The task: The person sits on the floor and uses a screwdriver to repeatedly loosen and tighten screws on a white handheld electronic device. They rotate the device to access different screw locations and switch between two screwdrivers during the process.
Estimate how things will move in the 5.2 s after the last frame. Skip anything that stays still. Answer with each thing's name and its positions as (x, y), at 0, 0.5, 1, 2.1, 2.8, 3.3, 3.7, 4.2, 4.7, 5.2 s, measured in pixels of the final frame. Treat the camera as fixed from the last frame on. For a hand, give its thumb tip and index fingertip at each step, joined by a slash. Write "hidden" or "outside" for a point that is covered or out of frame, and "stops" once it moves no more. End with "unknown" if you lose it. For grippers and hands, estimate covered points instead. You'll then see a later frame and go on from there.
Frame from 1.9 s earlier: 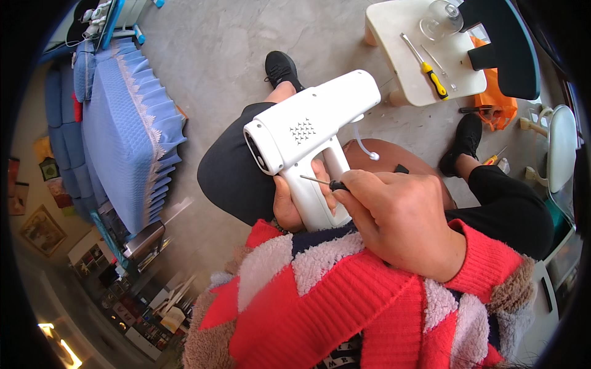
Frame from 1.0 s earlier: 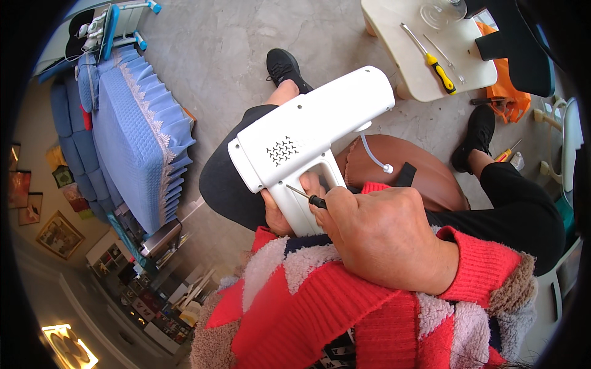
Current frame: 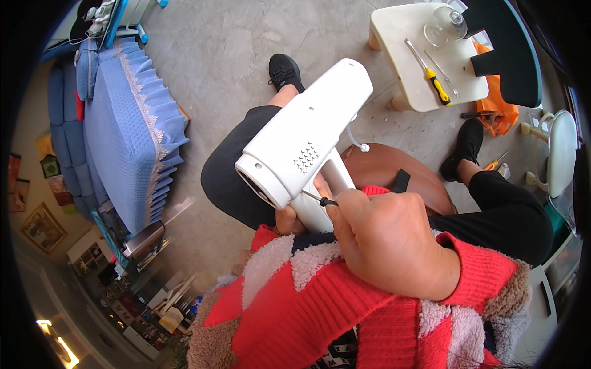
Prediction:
white handheld spray gun: (307, 143) (304, 143) (311, 142) (316, 135) (316, 136) (312, 136) (308, 135) stops
small black screwdriver: (326, 202) (330, 197) (339, 186) (451, 76) (452, 77) (417, 146) (348, 186) (332, 183) (326, 181) (317, 183)
left hand: (271, 215)/(312, 177) (280, 209)/(304, 168) (286, 199)/(320, 170) (278, 182)/(321, 168) (278, 183)/(322, 170) (265, 190)/(318, 175) (252, 181)/(315, 179) (247, 181)/(310, 164) (261, 185)/(315, 162) (279, 190)/(320, 162)
right hand: (335, 216)/(357, 224) (340, 205)/(358, 216) (344, 197)/(362, 198) (452, 81)/(454, 70) (456, 86)/(461, 78) (429, 155)/(434, 153) (368, 199)/(373, 191) (347, 198)/(364, 192) (339, 195)/(356, 190) (333, 195)/(336, 183)

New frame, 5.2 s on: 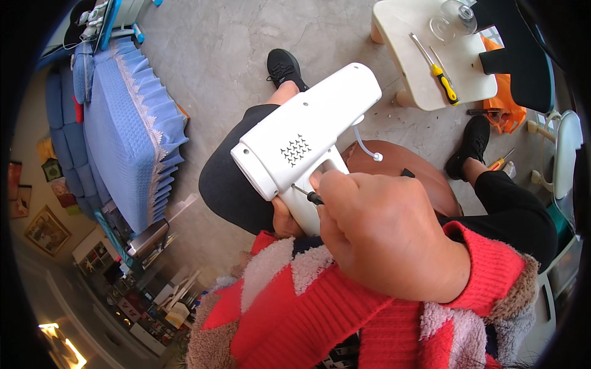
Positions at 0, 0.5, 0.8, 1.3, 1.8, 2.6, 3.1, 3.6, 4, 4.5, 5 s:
white handheld spray gun: (305, 140) (307, 145) (316, 147) (322, 147) (320, 147) (321, 144) (320, 145) (326, 142) (326, 140) (328, 147) (315, 144)
small black screwdriver: (315, 197) (335, 200) (344, 208) (350, 196) (350, 193) (336, 192) (342, 193) (342, 192) (359, 187) (338, 206) (326, 174)
left hand: (277, 199)/(321, 167) (294, 211)/(320, 167) (297, 215)/(316, 166) (298, 207)/(324, 165) (297, 209)/(326, 162) (279, 193)/(326, 161) (285, 197)/(333, 173) (283, 187)/(330, 165) (281, 179)/(332, 179) (260, 183)/(319, 188) (257, 184)/(312, 197)
right hand: (332, 210)/(336, 196) (337, 197)/(358, 227) (345, 214)/(362, 239) (371, 203)/(376, 200) (353, 168)/(352, 169) (339, 187)/(353, 174) (346, 196)/(374, 209) (338, 205)/(363, 195) (364, 194)/(376, 188) (342, 213)/(363, 208) (333, 183)/(355, 179)

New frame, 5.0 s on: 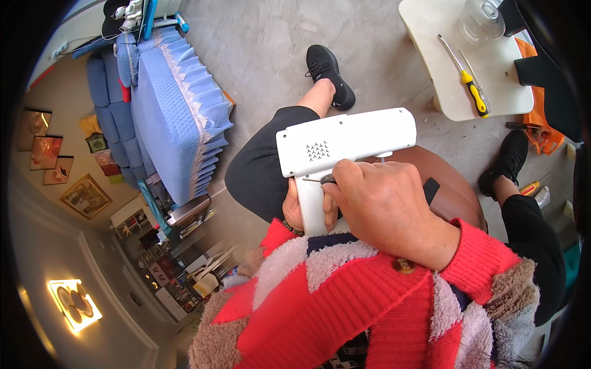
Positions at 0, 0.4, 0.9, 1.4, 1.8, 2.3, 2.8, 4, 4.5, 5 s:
white handheld spray gun: (337, 146) (338, 143) (337, 146) (340, 146) (337, 142) (356, 157) (358, 158) (371, 145) (365, 141) (365, 142)
small black screwdriver: (328, 180) (334, 164) (331, 166) (322, 176) (320, 200) (316, 223) (313, 215) (363, 225) (357, 203) (365, 206)
left hand: (281, 177)/(328, 195) (284, 175)/(332, 188) (285, 176)/(335, 181) (289, 177)/(340, 172) (312, 192)/(338, 154) (337, 203)/(361, 170) (340, 196)/(366, 175) (345, 178)/(364, 171) (342, 175)/(362, 163) (342, 177)/(362, 160)
right hand: (335, 189)/(354, 188) (333, 178)/(354, 176) (330, 184)/(352, 179) (328, 192)/(348, 190) (347, 205)/(360, 210) (355, 212)/(366, 229) (356, 199)/(373, 204) (389, 181)/(394, 221) (367, 200)/(389, 189) (382, 174)/(384, 210)

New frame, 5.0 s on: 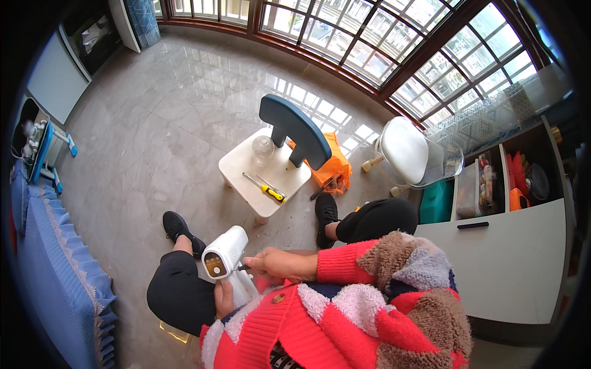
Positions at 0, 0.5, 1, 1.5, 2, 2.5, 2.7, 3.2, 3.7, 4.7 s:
small black screwdriver: (244, 268) (239, 265) (240, 267) (288, 176) (282, 177) (273, 181) stops
thin clear-handled screwdriver: (267, 183) (267, 183) (267, 183) (267, 183) (267, 183) (276, 193) (257, 261) (243, 275) stops
left hand: (224, 282)/(230, 270) (220, 281)/(229, 270) (225, 282)/(231, 275) (223, 281)/(235, 273) (223, 281)/(235, 273) (217, 284)/(235, 272) (208, 288)/(231, 273) (207, 291)/(232, 275) (211, 289)/(230, 271) (223, 289)/(238, 273)
right hand: (244, 258)/(259, 278) (238, 272)/(241, 259) (241, 266)/(256, 269) (287, 177)/(294, 178) (285, 184)/(289, 181) (283, 199)/(286, 196) (275, 259)/(278, 258) (255, 275)/(261, 274) (250, 274)/(255, 280) (251, 276)/(255, 281)

